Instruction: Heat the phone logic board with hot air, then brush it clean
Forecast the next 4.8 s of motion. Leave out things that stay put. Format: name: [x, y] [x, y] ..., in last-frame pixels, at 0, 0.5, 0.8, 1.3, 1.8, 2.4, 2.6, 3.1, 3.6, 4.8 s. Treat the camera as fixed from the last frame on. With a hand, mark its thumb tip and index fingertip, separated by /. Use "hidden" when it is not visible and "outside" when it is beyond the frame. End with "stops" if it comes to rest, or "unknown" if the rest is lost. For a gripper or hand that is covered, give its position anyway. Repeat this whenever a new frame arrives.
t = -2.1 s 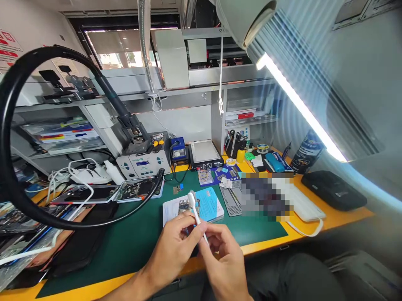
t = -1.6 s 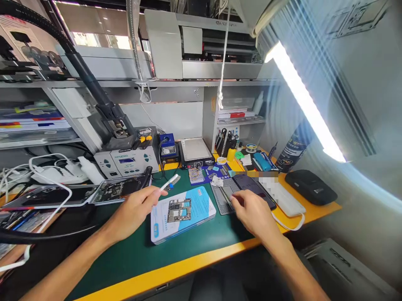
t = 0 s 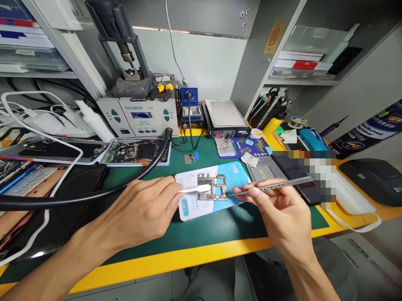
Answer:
white toothbrush with dark grip: [176, 193] [182, 200] [182, 199] [183, 199] [181, 201] [188, 202] [182, 199] [181, 198] [183, 196] [188, 197]
long metal tweezers: [273, 186] [266, 196] [267, 194] [266, 197] [266, 199] [271, 200] [271, 201] [270, 200] [271, 201] [273, 202]
left hand: [176, 192]/[177, 200] [171, 206]/[180, 206] unknown
right hand: [249, 185]/[254, 188] [237, 190]/[246, 197] [243, 186]/[247, 196] [241, 188]/[242, 200] [241, 192]/[244, 199] [240, 193]/[246, 199] [240, 192]/[246, 202] [239, 191]/[247, 200] stops

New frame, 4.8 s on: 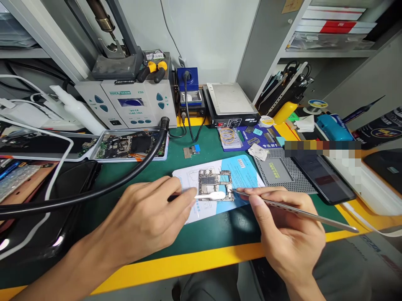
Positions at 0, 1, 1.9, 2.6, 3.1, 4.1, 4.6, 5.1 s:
white toothbrush with dark grip: [187, 198] [179, 195] [181, 192] [184, 197] stops
long metal tweezers: [294, 210] [293, 209] [294, 204] [286, 210] stops
left hand: [184, 195]/[189, 200] [176, 195]/[179, 201] [179, 192]/[181, 198] [177, 195]/[182, 201] [177, 197]/[183, 200] [176, 194]/[181, 202] [177, 194]/[182, 199] [183, 205]/[182, 200]
right hand: [250, 193]/[261, 205] [251, 195]/[260, 205] [256, 197]/[271, 200] [244, 198]/[255, 209] stops

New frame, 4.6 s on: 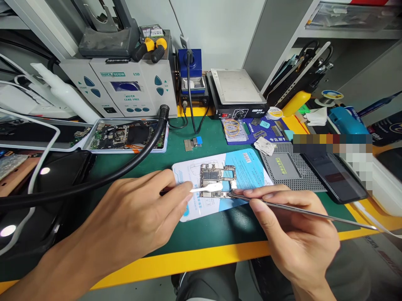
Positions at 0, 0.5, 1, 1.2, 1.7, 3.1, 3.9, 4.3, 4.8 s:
left hand: [177, 190]/[183, 195] [183, 202]/[182, 195] [174, 187]/[178, 197] [175, 188]/[179, 199] [177, 190]/[182, 196] stops

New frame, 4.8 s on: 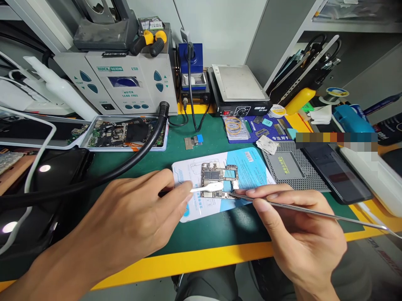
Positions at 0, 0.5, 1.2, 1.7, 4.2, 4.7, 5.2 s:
white toothbrush with dark grip: [184, 191] [183, 191] [164, 172] [175, 171] [169, 178] stops
long metal tweezers: [303, 211] [308, 205] [330, 208] [383, 241] hidden hidden [331, 213]
left hand: [176, 192]/[182, 195] [177, 191]/[182, 194] [167, 167]/[171, 171] [185, 170]/[174, 164] unknown
right hand: [253, 200]/[270, 207] [261, 196]/[280, 203] [282, 191]/[298, 199] [316, 217]/[322, 222] unknown

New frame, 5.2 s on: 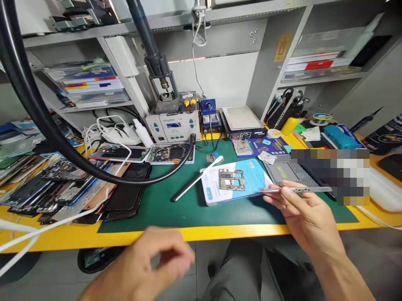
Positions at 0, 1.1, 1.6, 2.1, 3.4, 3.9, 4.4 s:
white toothbrush with dark grip: [198, 178] [209, 179] [208, 186] [209, 188] [209, 188] [209, 190] hidden
long metal tweezers: [297, 190] [284, 176] [270, 171] [268, 170] [265, 170] stops
right hand: [279, 185]/[279, 184] [262, 178]/[264, 177] [252, 175]/[253, 179] [250, 178]/[249, 178] stops

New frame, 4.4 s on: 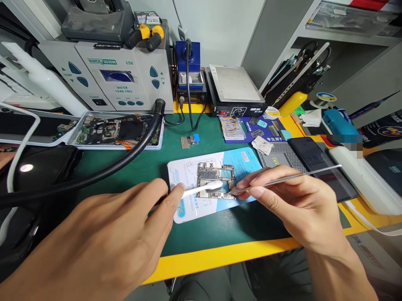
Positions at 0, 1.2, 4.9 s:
white toothbrush with dark grip: hidden [180, 195] [177, 169]
right hand: [249, 186]/[251, 192] [248, 185]/[254, 192] [293, 175]/[297, 176]

